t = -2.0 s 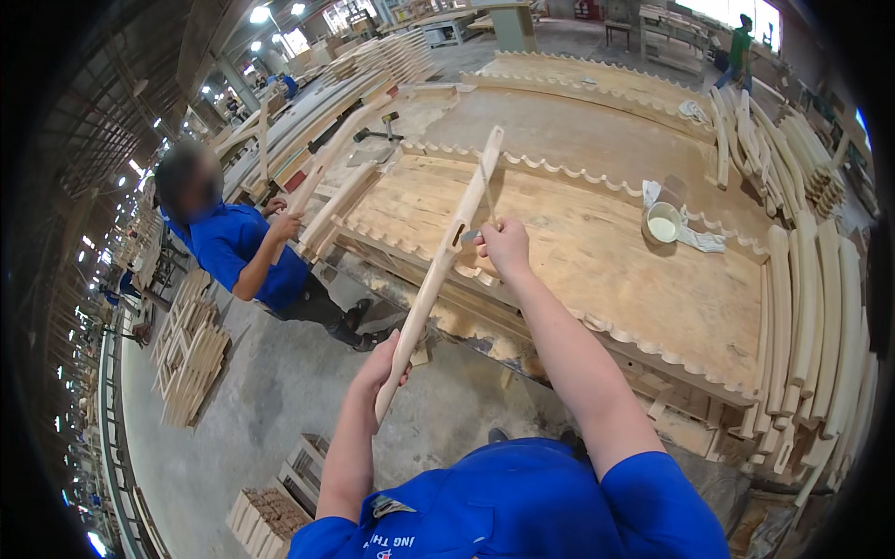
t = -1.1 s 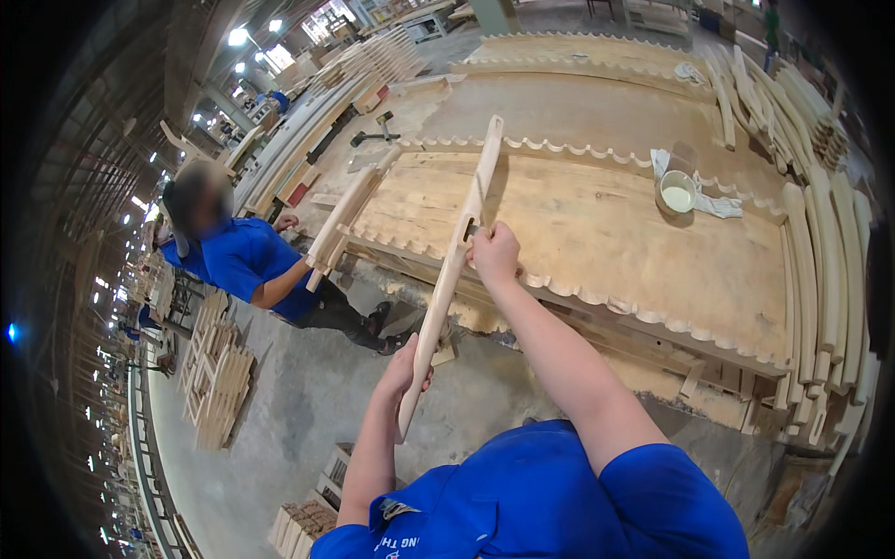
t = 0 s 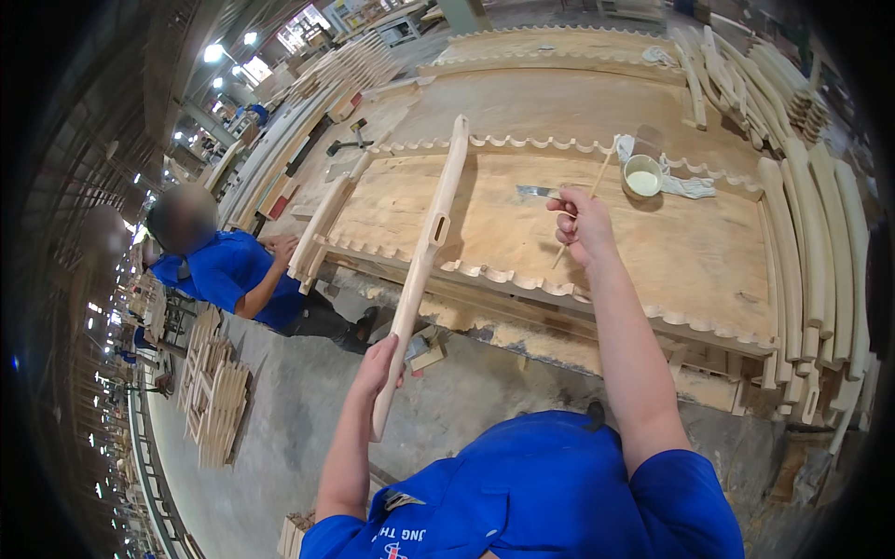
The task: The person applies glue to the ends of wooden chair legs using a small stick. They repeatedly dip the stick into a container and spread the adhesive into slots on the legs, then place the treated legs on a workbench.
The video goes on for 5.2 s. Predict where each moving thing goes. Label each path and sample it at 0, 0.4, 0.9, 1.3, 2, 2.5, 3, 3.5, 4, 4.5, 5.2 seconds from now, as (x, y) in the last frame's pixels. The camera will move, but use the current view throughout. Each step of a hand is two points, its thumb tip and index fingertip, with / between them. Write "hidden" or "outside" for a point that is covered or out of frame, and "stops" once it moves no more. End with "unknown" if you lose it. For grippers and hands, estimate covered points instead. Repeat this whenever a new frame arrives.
long curved wooden chair leg: (429, 249) (433, 234) (440, 222) (480, 242) (534, 250) (522, 251) (527, 256) (532, 246) (525, 249) (524, 253) (521, 256)
thin wooden glue stick: (586, 204) (702, 194) (743, 219) (692, 184) (670, 187) (662, 190) (664, 188) (663, 185) (574, 220) (570, 219) (573, 232)
small metal scraper blade: (540, 193) (650, 189) (718, 223) (714, 233) stops
left hand: (393, 333)/(407, 347) (378, 337)/(367, 304) (372, 343)/(361, 309) (456, 365)/(452, 351) (505, 386)/(502, 372) (515, 385)/(499, 368) stops
right hand: (563, 191)/(565, 198) (670, 193)/(674, 205) (729, 221)/(728, 233) (713, 193)/(713, 195) (677, 190)/(677, 187) (672, 190)/(674, 191) (673, 195)/(676, 191) (669, 192)/(670, 193) (590, 221)/(589, 228) (586, 219)/(585, 223) (596, 232)/(596, 234)

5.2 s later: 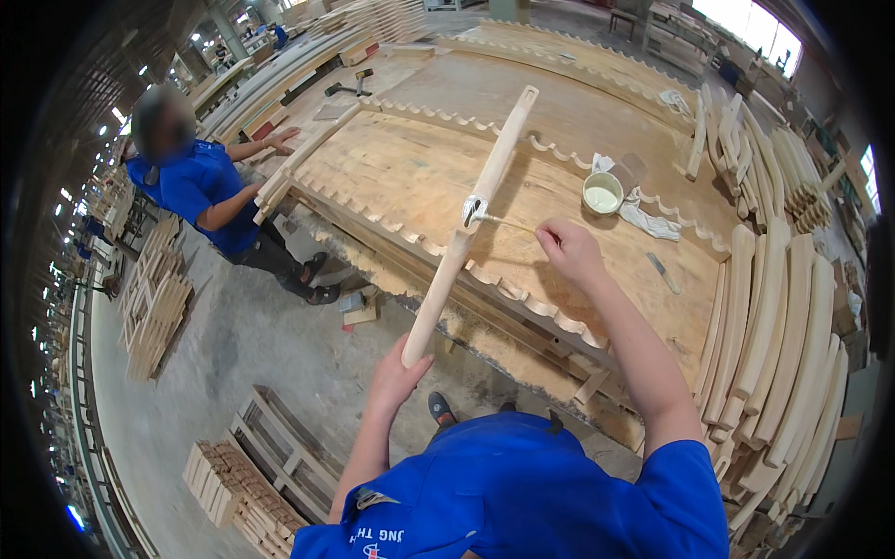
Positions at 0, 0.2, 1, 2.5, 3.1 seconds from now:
thin wooden glue stick: (520, 228) (518, 222) (513, 221) (517, 205) (516, 215)
right hand: (543, 234)/(543, 237) (537, 231)/(537, 232) (532, 228)/(533, 230) (534, 210)/(536, 210) (535, 220)/(538, 221)

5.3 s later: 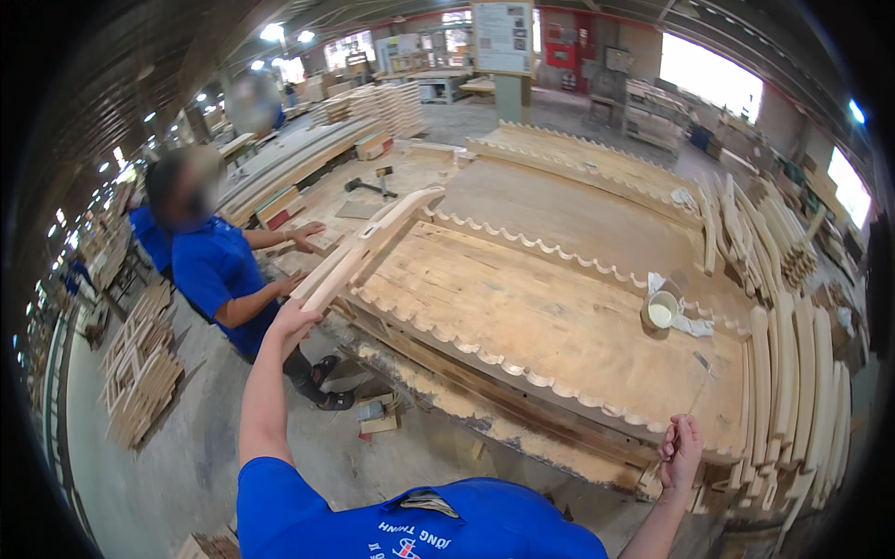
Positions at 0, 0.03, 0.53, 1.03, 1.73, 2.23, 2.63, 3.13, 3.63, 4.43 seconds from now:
long curved wooden chair leg: (359, 249) (363, 244) (359, 230) (341, 251) stops
short slotted wooden chair leg: hidden hidden (805, 405) (824, 403) (762, 356) (333, 506) (380, 436) (379, 422) (390, 436) (455, 485)
thin wooden glue stick: (691, 411) (691, 417) (734, 446) (789, 489) (813, 447) (496, 488) (580, 484) (619, 507) (611, 505) (699, 349)
left hand: (321, 317)/(314, 313) (320, 313)/(314, 309) (337, 300)/(324, 273) (600, 416)/(604, 399) (724, 438)/(721, 408) (362, 506)/(339, 495) (377, 476)/(361, 458) (367, 462)/(353, 448) (374, 471)/(362, 460) (446, 518)/(445, 500)
right hand: (683, 418)/(676, 421) (683, 424)/(676, 426) (728, 453)/(717, 456) (818, 455)/(810, 468) (800, 439)/(800, 435) (482, 509)/(490, 508) (561, 495)/(568, 499) (598, 517)/(603, 521) (592, 510)/(598, 516) (719, 358)/(717, 358)

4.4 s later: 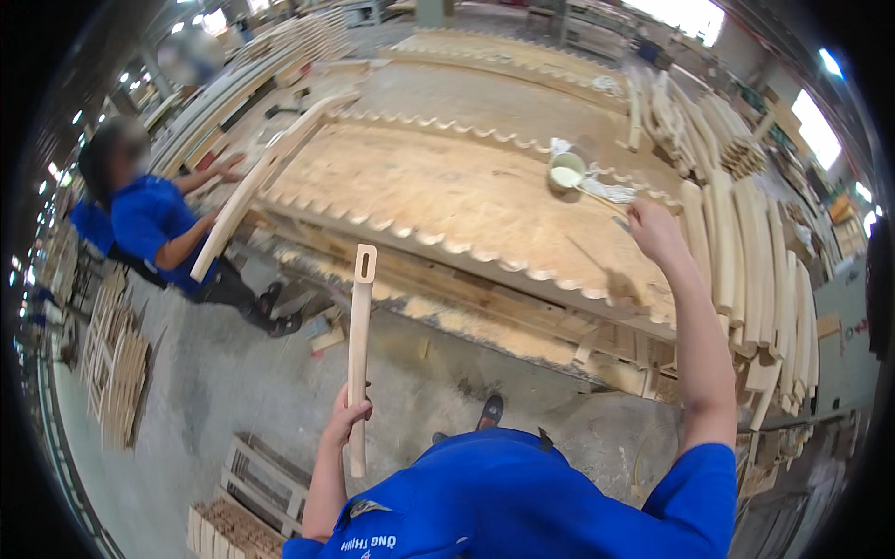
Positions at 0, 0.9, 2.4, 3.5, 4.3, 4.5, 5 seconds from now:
short slotted wooden chair leg: (359, 356) (448, 277) stops
thin wooden glue stick: (610, 204) (594, 187) (512, 195) (508, 197) (505, 202) (502, 217) (507, 193)
left hand: (367, 401)/(368, 384) (431, 332)/(430, 321) (444, 337)/(426, 319) stops
right hand: (634, 213)/(633, 215) (608, 197)/(609, 195) (537, 198)/(535, 209) (526, 202)/(529, 204) (529, 211)/(530, 212) (527, 218)/(527, 220) (525, 199)/(529, 198)

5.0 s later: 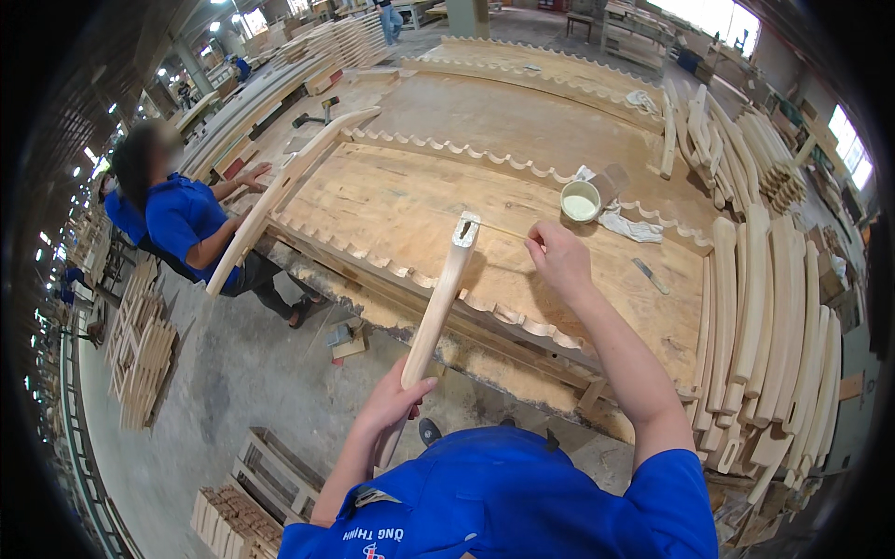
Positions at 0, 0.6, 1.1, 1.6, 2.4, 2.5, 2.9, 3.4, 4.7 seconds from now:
short slotted wooden chair leg: (431, 328) (430, 330) (433, 331) (424, 334) (284, 167) (299, 160) (307, 170) (323, 172) (323, 172)
short slotted wooden chair leg: hidden hidden hidden hidden hidden hidden (803, 343) (809, 367) (318, 465)
thin wooden glue stick: (512, 233) (501, 251) (506, 227) (505, 215) (556, 306) (577, 324) (696, 435) (785, 438) (348, 368)
left hand: (434, 383)/(420, 357) (434, 384)/(420, 360) (436, 381)/(420, 360) (434, 381)/(421, 361) (296, 195)/(289, 188) (304, 186)/(299, 178) (312, 177)/(306, 165) (444, 240)/(447, 224) (322, 508)/(325, 487)
right hand: (531, 241)/(536, 239) (526, 257)/(531, 255) (525, 236)/(529, 235) (527, 221)/(532, 220) (564, 302)/(554, 309) (581, 334)/(572, 338) (694, 431)/(673, 438) (801, 410)/(787, 416) (354, 411)/(371, 398)

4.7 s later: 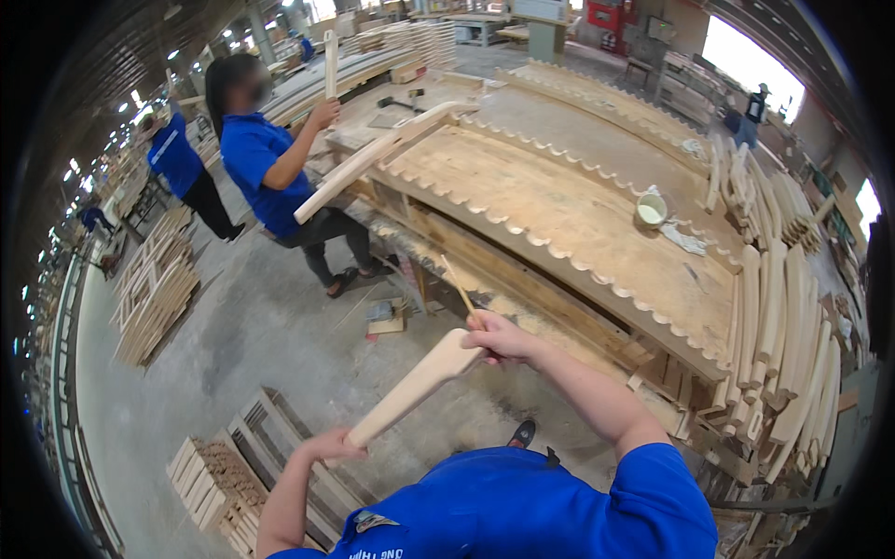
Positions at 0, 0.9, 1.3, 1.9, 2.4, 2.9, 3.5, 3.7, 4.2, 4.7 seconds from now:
short slotted wooden chair leg: (415, 387) (389, 300) (388, 289) (389, 310) (447, 335) (501, 281) (544, 274) stops
thin wooden glue stick: (464, 298) (584, 352) (579, 353) (678, 278) (664, 217) (668, 231) (676, 243) (658, 238) (667, 242) (612, 223)
left hand: (367, 460)/(369, 440) (361, 357)/(351, 344) (365, 352)/(355, 340) (361, 359)/(349, 344) (420, 405)/(413, 386) (461, 362)/(463, 346) (506, 335)/(505, 326) (510, 345)/(502, 324) stops
right hand: (461, 340)/(476, 331) (566, 369)/(575, 373) (559, 371)/(569, 375) (680, 289)/(677, 302) (675, 213)/(674, 215) (675, 240)/(675, 243) (678, 245)/(680, 246) (661, 243)/(657, 248) (667, 243)/(668, 247) (630, 231)/(625, 239)

